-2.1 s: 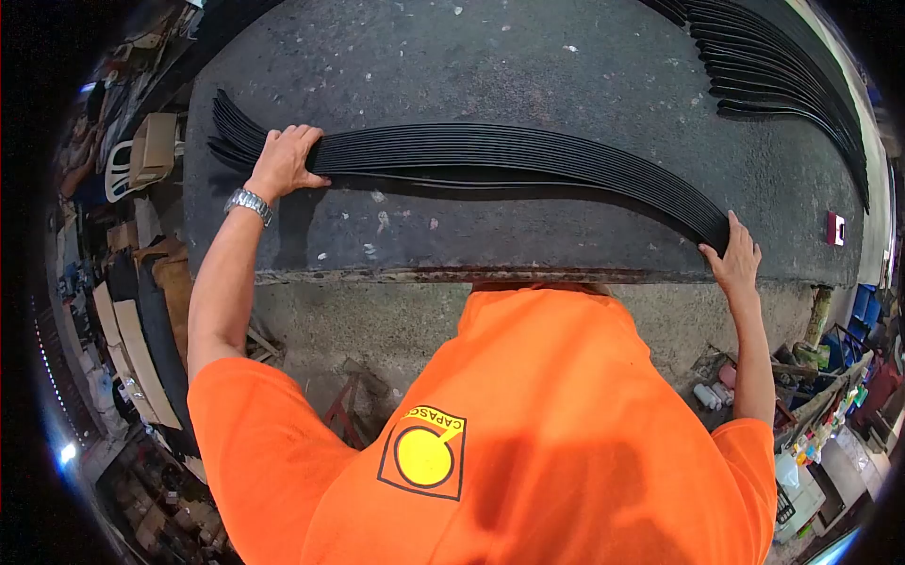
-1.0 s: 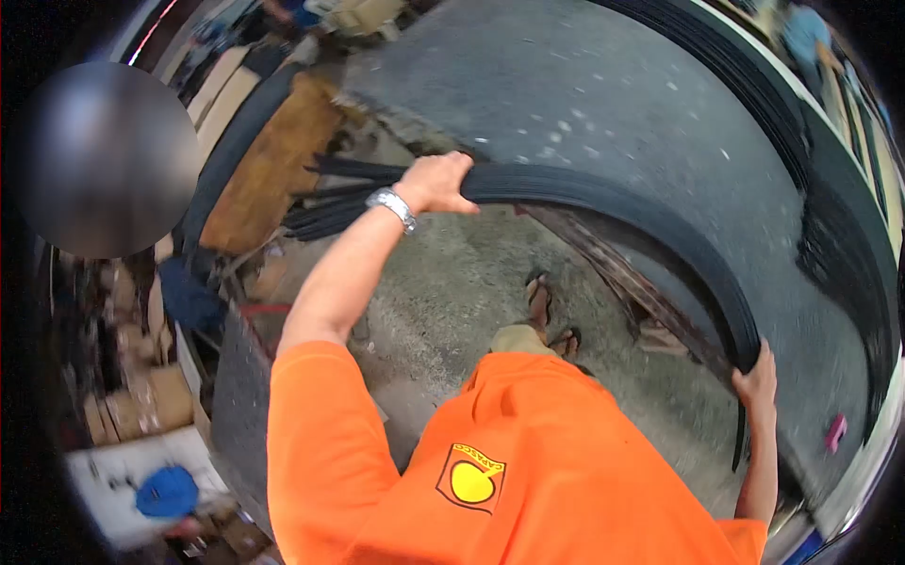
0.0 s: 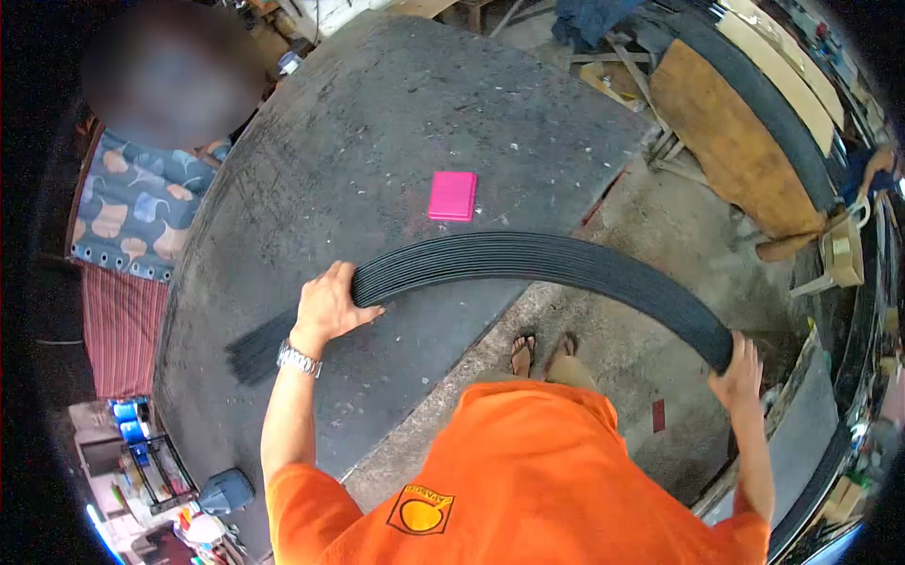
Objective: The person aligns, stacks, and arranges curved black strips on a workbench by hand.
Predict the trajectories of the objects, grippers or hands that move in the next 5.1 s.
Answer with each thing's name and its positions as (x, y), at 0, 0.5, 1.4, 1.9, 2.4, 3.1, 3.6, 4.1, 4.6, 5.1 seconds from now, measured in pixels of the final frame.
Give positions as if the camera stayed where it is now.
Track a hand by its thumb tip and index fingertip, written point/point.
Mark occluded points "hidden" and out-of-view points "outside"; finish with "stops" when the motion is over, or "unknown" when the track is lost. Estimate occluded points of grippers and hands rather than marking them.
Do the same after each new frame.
bundle of curved black strips: (509, 254) (387, 178) (359, 199) (353, 231) (329, 261) (329, 236) (320, 215) (332, 210) (348, 195) (316, 247)
left hand: (377, 310)/(353, 275) (311, 335)/(279, 326) (310, 372)/(280, 354) (307, 379)/(268, 354) (290, 389)/(265, 357) (305, 349)/(270, 341) (339, 237)/(308, 208) (357, 235)/(329, 202) (348, 234)/(326, 201) (297, 381)/(262, 360)
right hand: (718, 373)/(740, 330) (562, 126)/(540, 88) (484, 141)/(480, 124) (499, 137)/(500, 117) (507, 162)/(503, 136) (342, 267)/(332, 241) (370, 281)/(357, 255) (368, 279)/(358, 255) (403, 296)/(389, 265) (611, 407)/(626, 380)

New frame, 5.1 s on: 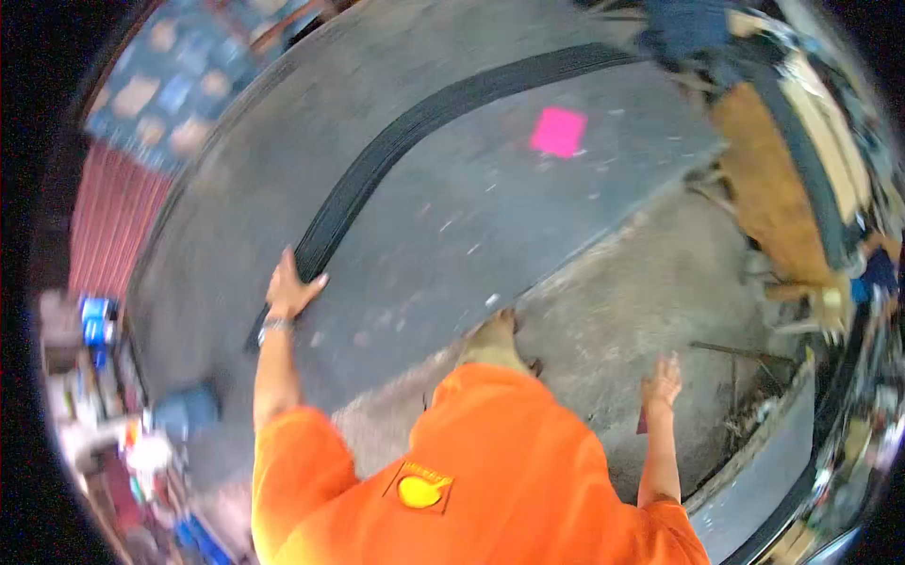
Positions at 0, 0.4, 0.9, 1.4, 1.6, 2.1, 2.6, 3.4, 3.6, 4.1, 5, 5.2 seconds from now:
bundle of curved black strips: (396, 138) (308, 226) (299, 231) (294, 211) (287, 206) (306, 197) (307, 197) (380, 145) (389, 140) (393, 133) (555, 155) (555, 155)
left hand: (324, 280)/(286, 248) (321, 293)/(280, 277) (317, 294)/(279, 278) (298, 307)/(271, 275) (292, 293)/(265, 265) (314, 263)/(287, 227) (317, 266)/(292, 231) (376, 174)/(356, 135) (390, 179)/(370, 138) (393, 180)/(370, 140) (478, 490)/(502, 481) (498, 476)/(514, 465)
right hand: (643, 377)/(661, 353) (592, 436)/(608, 417) (508, 435)/(530, 415) (515, 474)/(538, 464) (508, 468)/(532, 459) (502, 458)/(529, 449) (487, 473)/(515, 469) (482, 481)/(508, 477) (470, 487)/(497, 484) (475, 466)/(502, 461) (494, 494)/(508, 494) (524, 509)/(543, 507)

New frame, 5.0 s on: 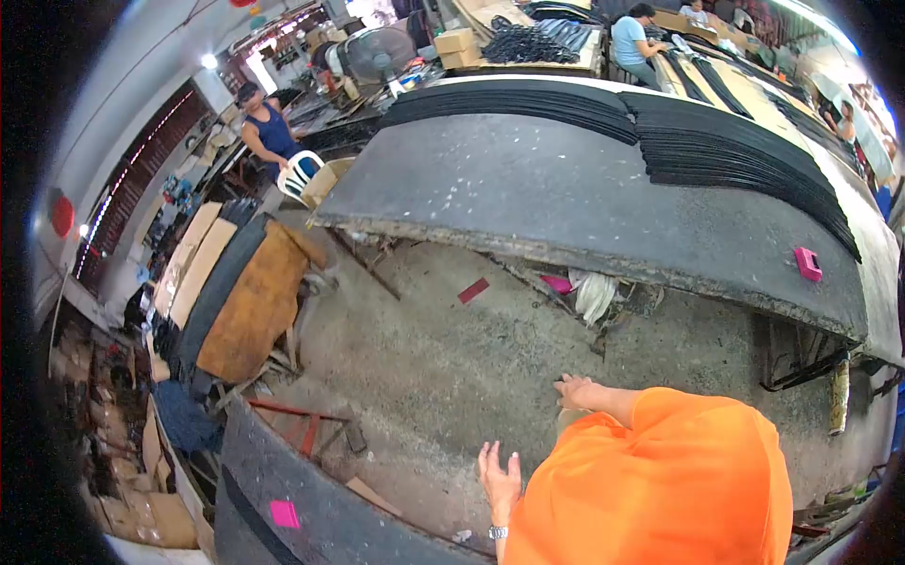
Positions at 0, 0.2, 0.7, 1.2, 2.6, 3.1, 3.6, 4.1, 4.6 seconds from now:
bundle of curved black strips: (502, 105) (502, 105) (502, 105) (502, 105) (520, 95) (503, 116) (551, 158) (551, 166) (414, 284)
left hand: (514, 458)/(494, 445) (508, 440)/(495, 432) (508, 274)/(500, 263) (513, 162)/(499, 152) (515, 162)/(501, 152) (529, 160)/(517, 134) (516, 168)/(518, 153) (512, 190)/(502, 173) (389, 402)/(351, 401)
right hand: (559, 405)/(556, 389) (545, 377)/(536, 359) (567, 252)/(561, 238) (584, 152)/(588, 148) (562, 126)/(575, 113) (557, 166)/(563, 153) (712, 298)/(727, 290) (767, 301)/(778, 286) (653, 148)/(645, 122)

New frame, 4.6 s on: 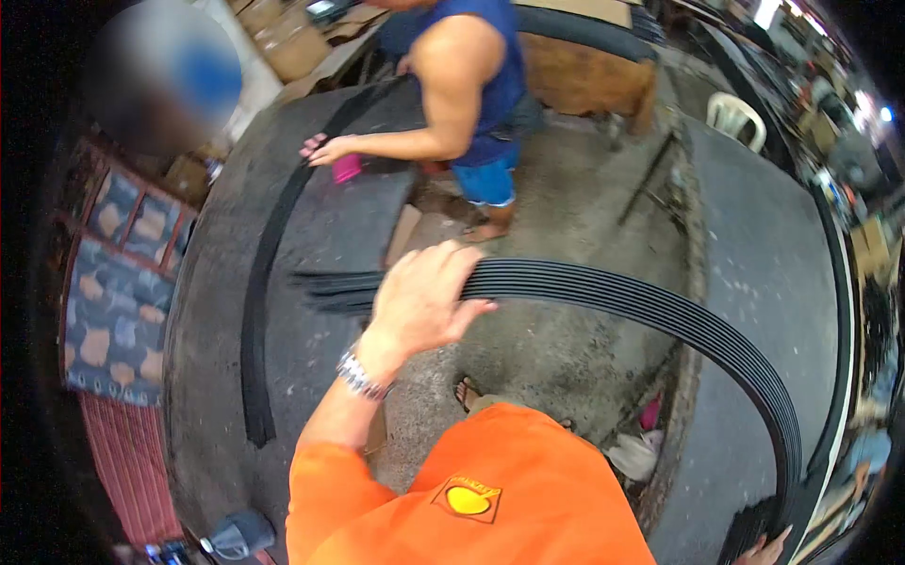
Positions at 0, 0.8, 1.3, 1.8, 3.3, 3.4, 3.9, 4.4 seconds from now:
bundle of curved black strips: (643, 304) hidden hidden (291, 309) (267, 244) (265, 244) (266, 242) (264, 223)

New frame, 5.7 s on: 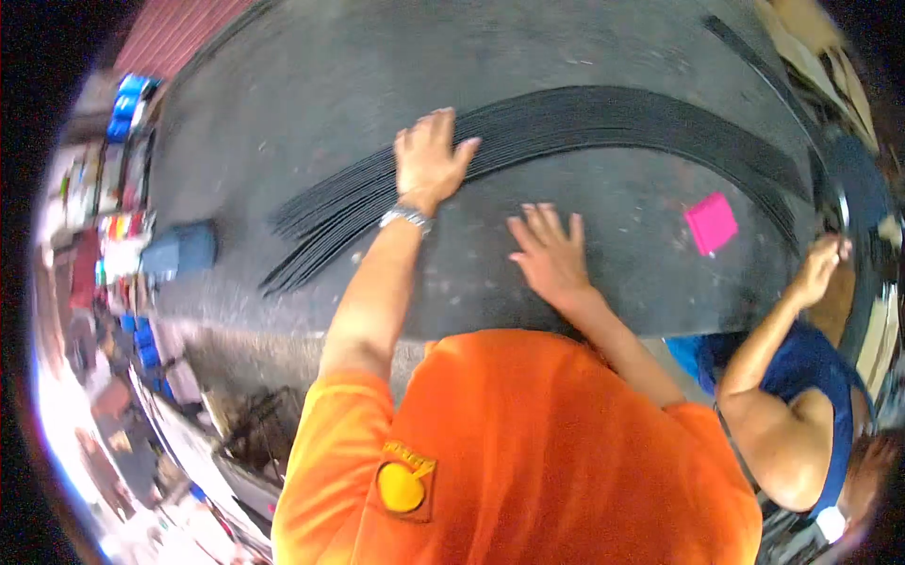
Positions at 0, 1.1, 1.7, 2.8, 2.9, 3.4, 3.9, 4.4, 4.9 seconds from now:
bundle of curved black strips: (523, 144) (483, 162) (476, 157) (587, 130) (577, 129) (584, 132) (585, 129) (657, 133) (577, 133)
left hand: (473, 142)/(447, 109) (285, 268)/(245, 236) (312, 264)/(264, 237) (319, 289)/(311, 263) (326, 278)/(317, 253) (610, 193)/(608, 142) (568, 156)/(576, 134) (578, 179)/(588, 148) (389, 287)/(368, 268)
right hand: (515, 255)/(514, 218) (504, 248)/(530, 221) (502, 246)/(528, 220) (505, 271)/(528, 237) (520, 282)/(540, 248) (594, 298)/(618, 271) (595, 297)/(617, 268) (596, 299)/(620, 271) (608, 269)/(632, 243)

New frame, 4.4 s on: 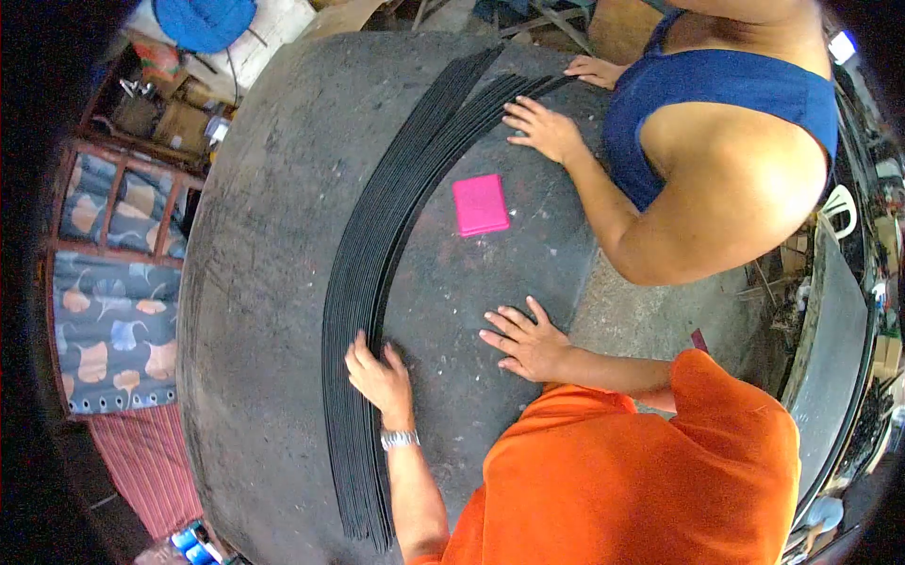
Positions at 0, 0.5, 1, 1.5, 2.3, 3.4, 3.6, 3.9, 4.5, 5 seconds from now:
bundle of curved black strips: (382, 237) (362, 384) stops
left hand: (388, 348)/(362, 335) (428, 500)/(410, 503) (429, 507)/(413, 512) stops
right hand: (502, 365)/(484, 334) (478, 346)/(462, 314) (471, 341)/(455, 310) stops

